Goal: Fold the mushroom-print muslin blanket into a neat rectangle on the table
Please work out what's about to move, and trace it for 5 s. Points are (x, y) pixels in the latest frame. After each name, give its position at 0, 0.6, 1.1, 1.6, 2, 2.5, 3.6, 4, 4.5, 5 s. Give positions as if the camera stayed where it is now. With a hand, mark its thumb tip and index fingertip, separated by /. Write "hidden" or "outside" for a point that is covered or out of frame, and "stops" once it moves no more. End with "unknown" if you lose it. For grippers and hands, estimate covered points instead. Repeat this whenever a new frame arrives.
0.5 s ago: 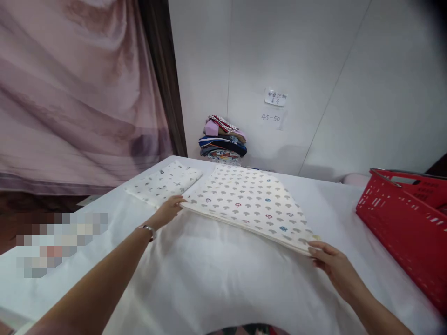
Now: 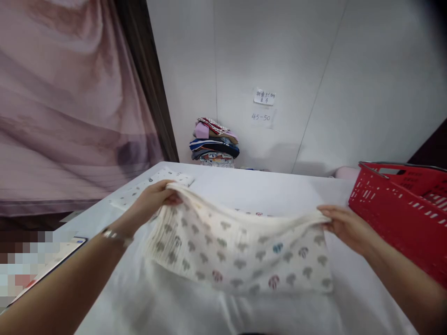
mushroom-print muslin blanket: (241, 251) (253, 146) (243, 204) (242, 213) (241, 211) (236, 208) (236, 208) (238, 208) (247, 212) (244, 216)
left hand: (179, 185)/(178, 183) (182, 131)/(185, 128) (173, 218)/(179, 212) (181, 240)/(191, 226) (233, 249)/(237, 243) (291, 265)/(290, 255) (296, 251)/(298, 253) (301, 260)/(299, 261) (275, 253)/(279, 251) (174, 231)/(183, 226)
right hand: (323, 209)/(321, 206) (337, 143)/(341, 141) (308, 248)/(306, 245) (302, 266)/(300, 250) (312, 270)/(303, 250) (307, 253)/(307, 245) (303, 260)/(312, 266) (312, 261)/(310, 260) (308, 267)/(310, 248) (307, 268)/(309, 248)

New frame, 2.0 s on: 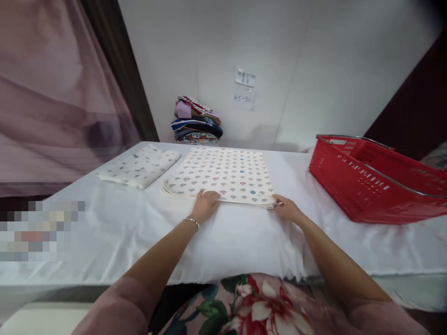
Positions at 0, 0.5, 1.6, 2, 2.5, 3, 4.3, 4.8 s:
left hand: (218, 201)/(222, 197) (261, 207)/(262, 201) (265, 197)/(267, 198) (268, 203)/(267, 204) (251, 202)/(254, 201) (166, 194)/(174, 191) (208, 194)/(214, 192) (208, 196)/(212, 196)
right hand: (276, 208)/(271, 198) (273, 197)/(273, 194) (270, 202)/(275, 205) (275, 200)/(274, 201) (272, 204)/(276, 196) (272, 205)/(275, 196) (241, 197)/(236, 198) (243, 200)/(236, 202)

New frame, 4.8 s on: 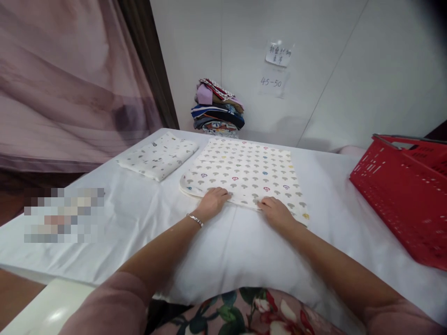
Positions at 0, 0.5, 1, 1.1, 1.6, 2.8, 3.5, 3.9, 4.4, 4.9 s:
mushroom-print muslin blanket: (246, 173) (246, 172) (247, 175) (244, 175) (255, 133) (251, 156) (248, 160) (247, 181) (249, 181) (251, 182)
left hand: (226, 199)/(230, 199) (216, 193)/(223, 194) (209, 195)/(214, 198) (204, 195)/(210, 198) (200, 106)/(204, 104) (200, 123)/(204, 123) (193, 165)/(202, 166) (183, 198)/(192, 198) (226, 216)/(232, 213) (244, 214)/(249, 211)
right hand: (266, 209)/(257, 209) (274, 205)/(264, 203) (288, 215)/(273, 213) (290, 218)/(275, 213) (323, 116)/(313, 114) (312, 138)/(307, 142) (304, 187)/(290, 186) (301, 229)/(286, 224) (283, 232)/(272, 227) (262, 219)/(256, 219)

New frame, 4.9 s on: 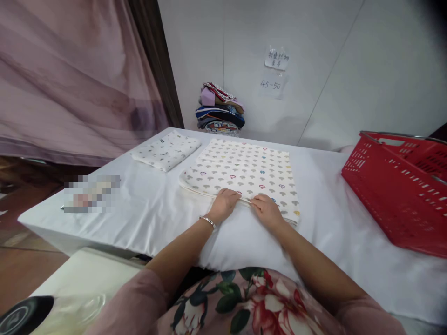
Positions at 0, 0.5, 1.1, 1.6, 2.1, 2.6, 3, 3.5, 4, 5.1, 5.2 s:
left hand: (238, 199)/(242, 197) (237, 198)/(241, 199) (236, 200)/(238, 203) (235, 202)/(240, 202) (241, 203)/(241, 206) (240, 201)/(242, 203) (240, 201)/(241, 204) (241, 203)/(241, 206) (242, 205)/(241, 206) (202, 203)/(206, 204) (199, 202)/(201, 203)
right hand: (253, 203)/(248, 204) (253, 203)/(248, 206) (254, 207)/(249, 209) (254, 207)/(250, 209) (261, 208)/(250, 206) (261, 206)/(253, 207) (254, 191)/(246, 190) (247, 187)/(243, 181) (230, 181)/(226, 174) (207, 196)/(205, 196) (207, 194)/(205, 197)

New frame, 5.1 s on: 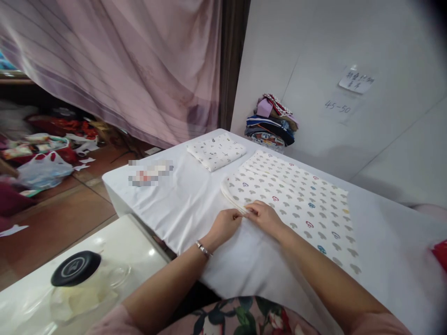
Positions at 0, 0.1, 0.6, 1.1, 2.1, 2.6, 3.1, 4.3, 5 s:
left hand: (241, 219)/(245, 221) (237, 216)/(239, 217) (239, 206)/(236, 213) (237, 206)/(236, 210) (238, 205)/(236, 212) (237, 206)/(236, 210) (234, 200)/(232, 206) (239, 206)/(237, 206) (241, 206)/(237, 206)

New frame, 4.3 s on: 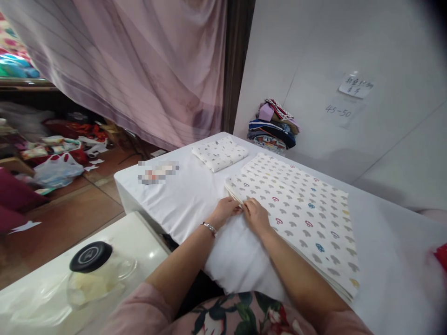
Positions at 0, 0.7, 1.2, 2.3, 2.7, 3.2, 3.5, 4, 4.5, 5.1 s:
mushroom-print muslin blanket: (296, 202) (295, 201) (295, 201) (287, 195) (290, 195) (288, 195) (287, 195) (289, 199) (293, 201) (292, 206)
left hand: (240, 204)/(239, 204) (242, 204)/(238, 204) (241, 203)/(239, 204) (241, 202)/(238, 203) (241, 202)/(238, 204) (241, 202)/(237, 204) (241, 202)/(237, 203) (240, 202)/(237, 204) (244, 210)/(241, 211) (242, 219)/(235, 221)
right hand: (244, 205)/(243, 209) (245, 204)/(242, 206) (244, 205)/(241, 207) (391, 321)/(375, 307) (367, 295)/(359, 293) (359, 280)/(360, 273) (352, 285)/(355, 281) (342, 282)/(356, 300) (374, 286)/(389, 298) (369, 291)/(363, 282)

